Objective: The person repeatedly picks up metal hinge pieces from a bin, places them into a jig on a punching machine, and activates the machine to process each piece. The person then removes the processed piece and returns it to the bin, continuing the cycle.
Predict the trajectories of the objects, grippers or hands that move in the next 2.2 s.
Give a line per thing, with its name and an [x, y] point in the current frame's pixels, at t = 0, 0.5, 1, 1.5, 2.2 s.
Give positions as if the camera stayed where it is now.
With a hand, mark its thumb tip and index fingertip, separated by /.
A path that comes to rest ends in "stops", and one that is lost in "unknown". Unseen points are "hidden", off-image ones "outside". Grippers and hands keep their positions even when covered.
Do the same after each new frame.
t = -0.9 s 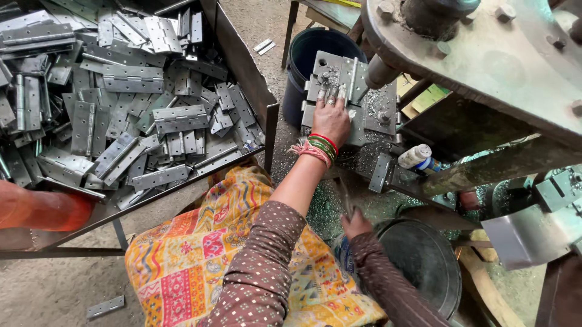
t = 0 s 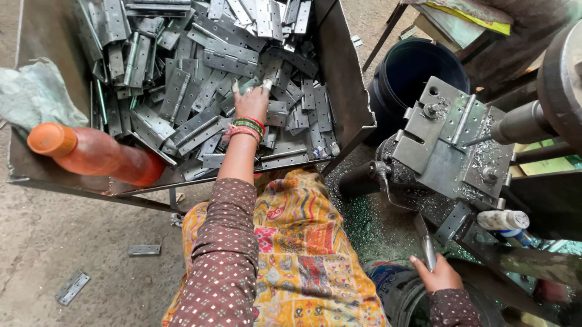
metal lever handle: [425, 241] [412, 235] [401, 227] [404, 224] [386, 230]
steel hinge: [462, 121] [462, 121] [462, 121] [461, 109] [460, 92]
steel hinge: [255, 98] [279, 123] [427, 165] [439, 152] [444, 134]
left hand: [261, 97]/[269, 82] [279, 120]/[279, 113] [416, 170]/[417, 150] [431, 179]/[419, 161] [424, 159]/[422, 145]
right hand: [412, 258]/[429, 260] [400, 251]/[416, 253] [390, 244]/[403, 248] [391, 241]/[409, 246] [380, 244]/[392, 245]

